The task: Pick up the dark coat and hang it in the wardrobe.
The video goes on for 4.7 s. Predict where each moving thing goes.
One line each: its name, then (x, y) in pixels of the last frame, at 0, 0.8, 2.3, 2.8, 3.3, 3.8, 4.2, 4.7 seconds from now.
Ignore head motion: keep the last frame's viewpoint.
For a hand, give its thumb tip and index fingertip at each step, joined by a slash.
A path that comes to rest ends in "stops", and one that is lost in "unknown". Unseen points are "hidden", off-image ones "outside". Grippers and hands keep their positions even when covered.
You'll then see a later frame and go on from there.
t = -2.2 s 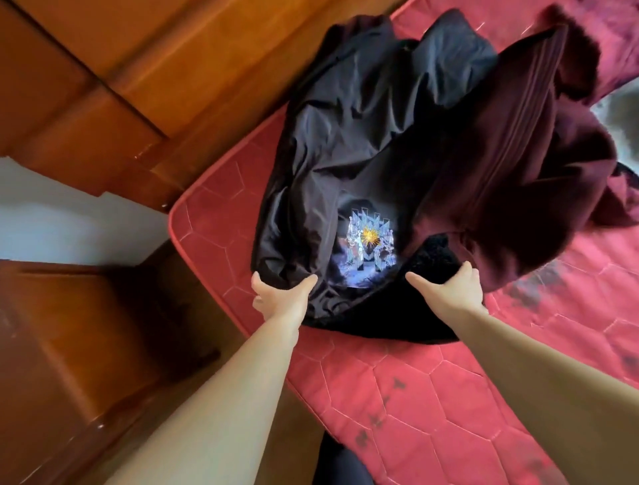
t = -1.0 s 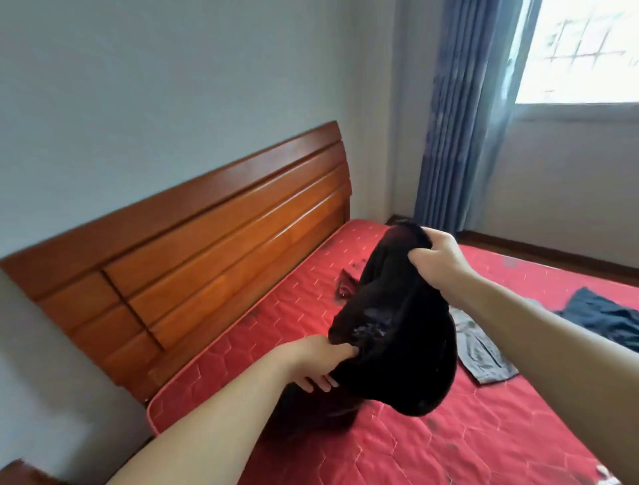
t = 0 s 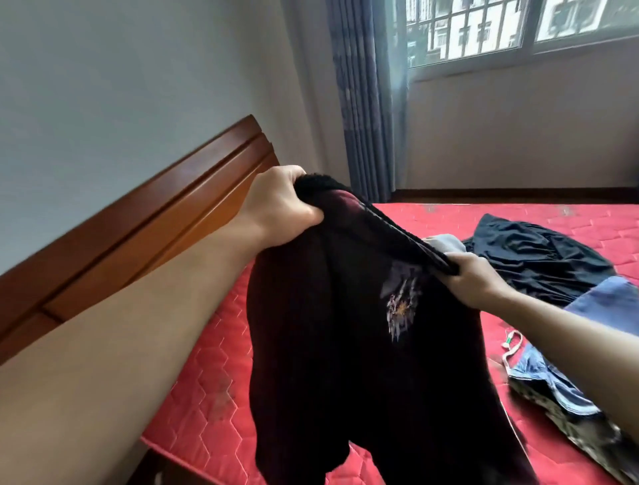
dark maroon coat with black lining: (369, 340) (410, 276) hidden hidden hidden hidden hidden hidden
left hand: (318, 212)/(314, 200) (328, 152)/(340, 141) unknown
right hand: (433, 274)/(437, 280) (423, 203)/(420, 193) unknown

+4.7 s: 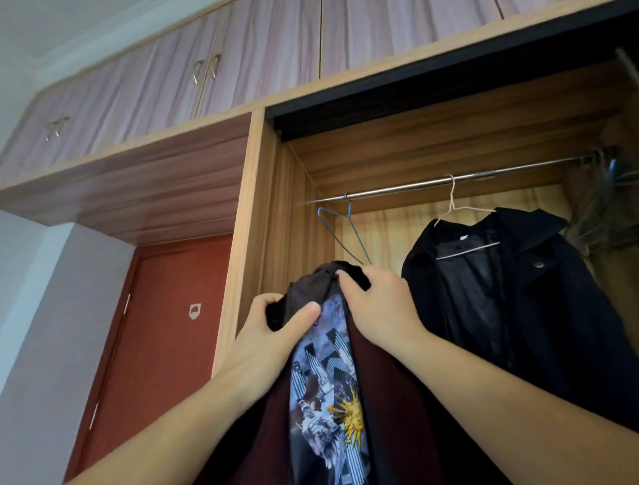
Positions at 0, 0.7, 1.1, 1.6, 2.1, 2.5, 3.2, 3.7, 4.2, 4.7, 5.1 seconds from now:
dark maroon coat with black lining: (334, 395) (333, 331) (325, 312) (328, 308) (332, 307) (329, 318) (336, 383) (336, 438) outside outside hidden
blue wire hanger: (344, 232) (344, 232) (327, 211) (352, 220) (350, 221) (378, 236) (412, 385) (432, 377) (482, 441) outside outside
left hand: (321, 301)/(298, 301) (334, 288)/(327, 282) (325, 275)/(312, 267) (329, 277)/(317, 268) (331, 281)/(320, 272) (332, 286)/(321, 275) (347, 340)/(336, 324) (352, 382)/(344, 362) (383, 483)/(373, 431) outside outside
right hand: (340, 266)/(361, 296) (338, 234)/(340, 257) (313, 214)/(325, 223) (352, 202)/(354, 211) (363, 201)/(359, 207) (395, 241)/(385, 246) (401, 297)/(411, 313) (419, 348)/(411, 360) outside outside outside

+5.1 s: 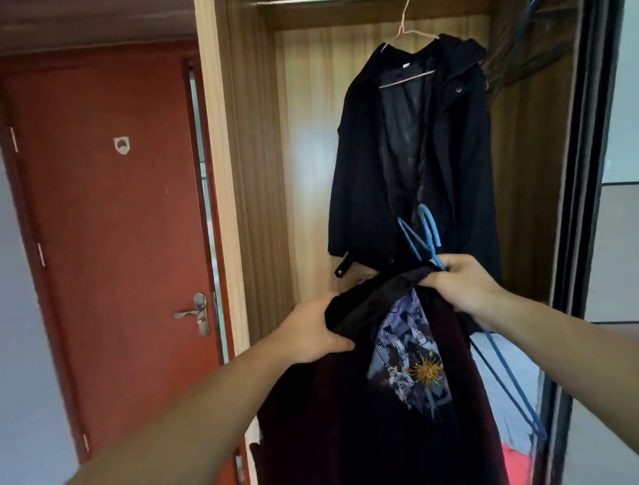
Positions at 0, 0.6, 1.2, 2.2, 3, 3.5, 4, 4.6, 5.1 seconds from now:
dark maroon coat with black lining: (384, 390) (370, 462) outside outside outside outside (282, 475) outside outside
blue wire hanger: (469, 325) (473, 443) (450, 451) (438, 447) (487, 437) (447, 362) (315, 376) (327, 372) (376, 366)
left hand: (352, 349)/(355, 311) (348, 335)/(350, 339) (327, 363)/(326, 362) (369, 337)/(368, 340) (446, 380)/(420, 377) (405, 319)/(394, 335) (273, 344)/(268, 354) (279, 349)/(274, 360) (323, 330)/(315, 343)
right hand: (415, 280)/(416, 281) (413, 384)/(447, 387) (452, 397)/(489, 435) (407, 389)/(447, 421) (462, 360)/(488, 377) (412, 451)/(431, 444) (432, 376)/(419, 362) (445, 348)/(434, 336) (521, 355)/(505, 338)

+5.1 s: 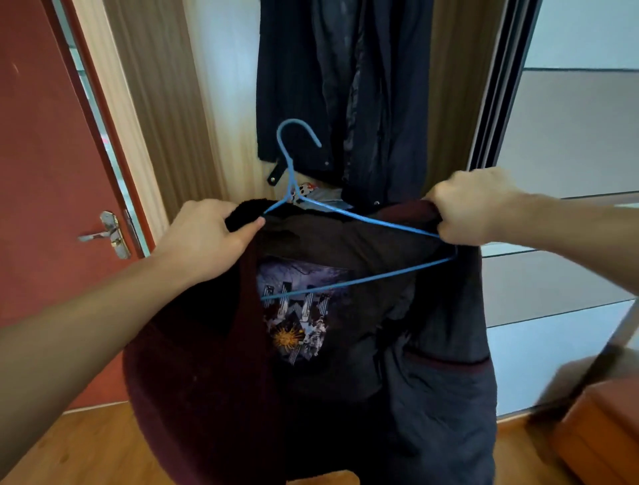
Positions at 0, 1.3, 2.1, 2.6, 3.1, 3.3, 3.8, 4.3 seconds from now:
dark maroon coat with black lining: (310, 350) (343, 353) (436, 352) (450, 365) (466, 278) (446, 213) outside outside
blue wire hanger: (315, 245) (364, 253) (488, 242) (453, 234) (459, 122) (440, 44) outside outside
left hand: (257, 214)/(249, 230) (220, 261)/(219, 253) (305, 184)/(321, 155) (366, 190)/(370, 201) (355, 97)/(354, 102) (330, 53)/(333, 59) outside outside
right hand: (442, 220)/(429, 209) (336, 181)/(329, 204) (430, 147)/(415, 166) (419, 150)/(405, 162) (558, 244)/(578, 259) (582, 109)/(543, 134) outside outside

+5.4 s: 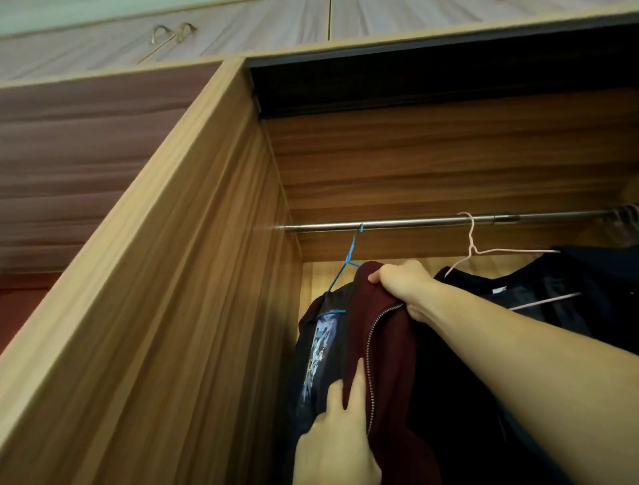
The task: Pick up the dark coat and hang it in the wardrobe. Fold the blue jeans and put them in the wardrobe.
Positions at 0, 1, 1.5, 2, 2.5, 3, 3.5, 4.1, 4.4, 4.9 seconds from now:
dark maroon coat with black lining: (364, 375) (364, 314) (390, 337) (398, 414) (408, 465) outside outside outside hidden hidden
blue wire hanger: (345, 275) (333, 250) (345, 267) (342, 272) (342, 265) (342, 265) (342, 265) hidden hidden hidden
left hand: (376, 432)/(367, 349) (366, 320)/(370, 273) (403, 356)/(403, 306) (425, 448)/(373, 346) outside/(384, 408) outside unknown
right hand: (367, 278)/(377, 281) (362, 224)/(370, 222) (378, 246)/(390, 242) (373, 267)/(394, 255) (407, 368)/(428, 337) outside unknown

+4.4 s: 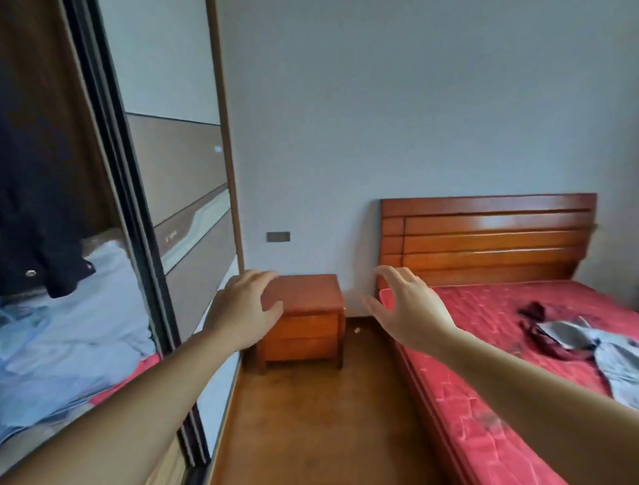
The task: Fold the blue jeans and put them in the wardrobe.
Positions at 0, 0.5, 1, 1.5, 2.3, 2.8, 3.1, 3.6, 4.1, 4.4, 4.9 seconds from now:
left hand: (284, 298)/(276, 269) outside unknown
right hand: (364, 294)/(373, 268) outside unknown

